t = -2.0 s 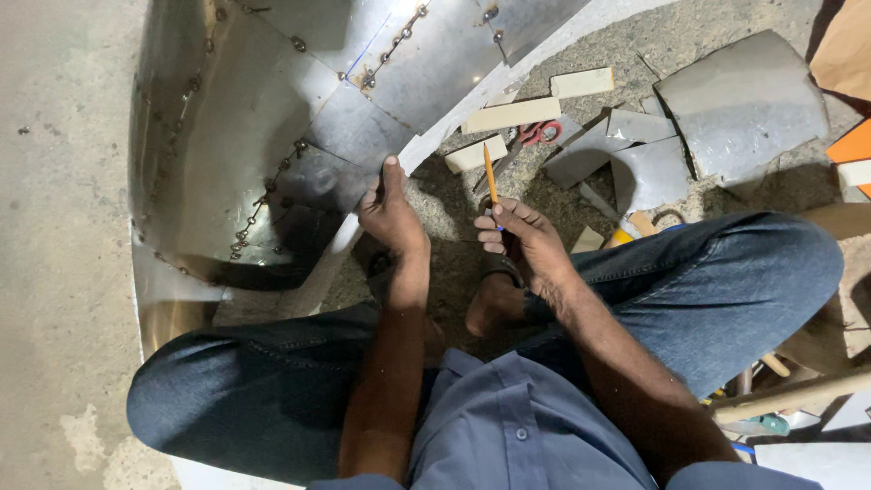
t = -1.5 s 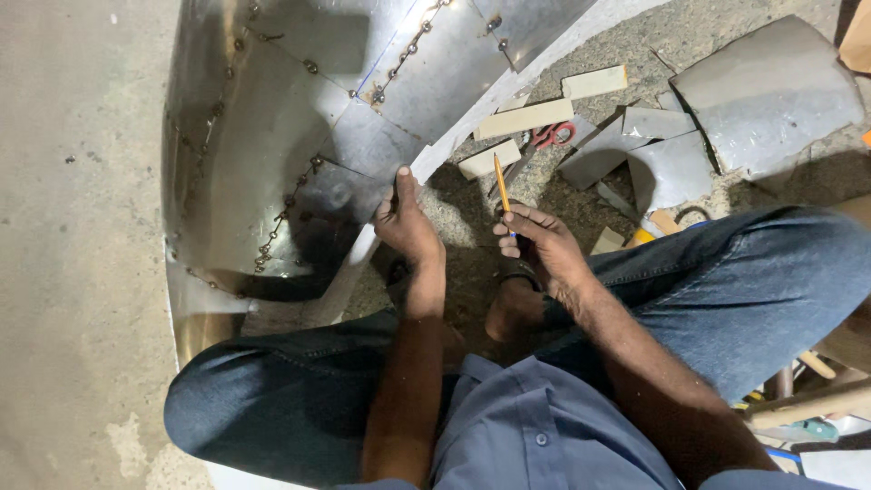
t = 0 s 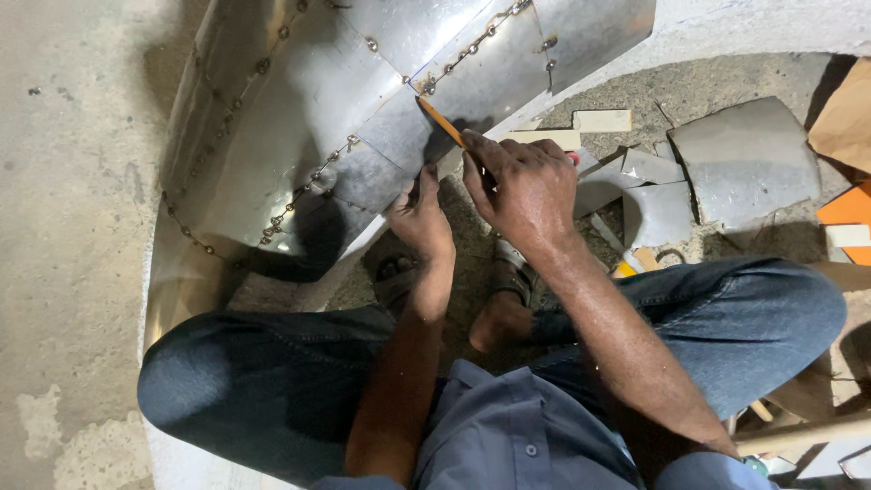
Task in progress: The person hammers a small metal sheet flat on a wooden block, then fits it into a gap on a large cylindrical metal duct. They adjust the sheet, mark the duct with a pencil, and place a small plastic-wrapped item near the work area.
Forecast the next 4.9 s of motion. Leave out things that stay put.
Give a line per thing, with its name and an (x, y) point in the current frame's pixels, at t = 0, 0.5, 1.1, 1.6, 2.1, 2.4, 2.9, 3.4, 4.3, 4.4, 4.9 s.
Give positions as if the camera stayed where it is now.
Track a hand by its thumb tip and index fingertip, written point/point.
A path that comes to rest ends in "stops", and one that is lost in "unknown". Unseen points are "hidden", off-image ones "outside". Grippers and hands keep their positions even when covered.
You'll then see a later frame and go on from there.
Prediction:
orange pencil: (444, 124) (459, 132) (483, 163) (528, 187) (519, 186) (525, 187) (559, 181) (554, 181) (543, 186) stops
small metal sheet: (400, 133) (400, 133) (403, 133) (395, 134) (391, 134) (398, 134) (406, 129) (412, 129) (412, 131) (412, 132) (419, 139)
left hand: (427, 170)/(423, 165) (426, 170)/(425, 170) (425, 170)/(423, 165) (420, 171)/(419, 172) (415, 177)/(419, 177) (418, 177)/(422, 174) (438, 176)/(447, 174) (429, 178)/(433, 171) (424, 180)/(429, 177) stops
right hand: (470, 158)/(471, 134) (483, 163)/(484, 142) (503, 190)/(503, 173) (534, 209)/(548, 212) (534, 207)/(525, 207) (535, 207)/(529, 209) (551, 200)/(548, 199) (541, 198)/(553, 178) (448, 157)/(446, 161) stops

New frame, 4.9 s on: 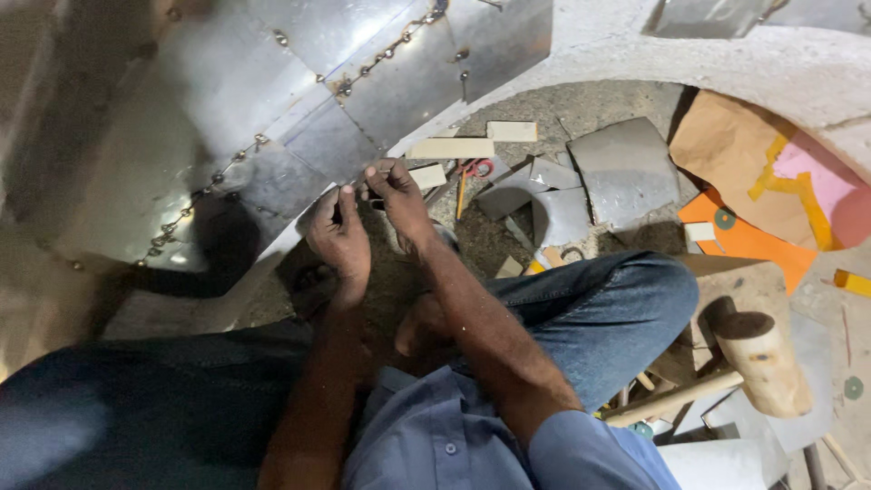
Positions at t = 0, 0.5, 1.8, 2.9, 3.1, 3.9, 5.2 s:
small metal sheet: (333, 142) (383, 198) (381, 193) hidden hidden hidden hidden
crinkled shiny plastic wrap: hidden hidden (514, 143) (407, 219) (397, 207) (373, 185) (373, 188)
left hand: (347, 184)/(345, 185) (357, 206)/(354, 206) (408, 209)/(406, 204) (391, 222)/(374, 217) (368, 215)/(360, 212) (336, 191)/(341, 203) (336, 182)/(335, 194)
right hand: (362, 158)/(361, 159) (398, 216)/(393, 201) (512, 186)/(515, 176) (455, 219)/(448, 216) (427, 183)/(423, 188) (404, 164)/(397, 162) (378, 182)/(379, 173)

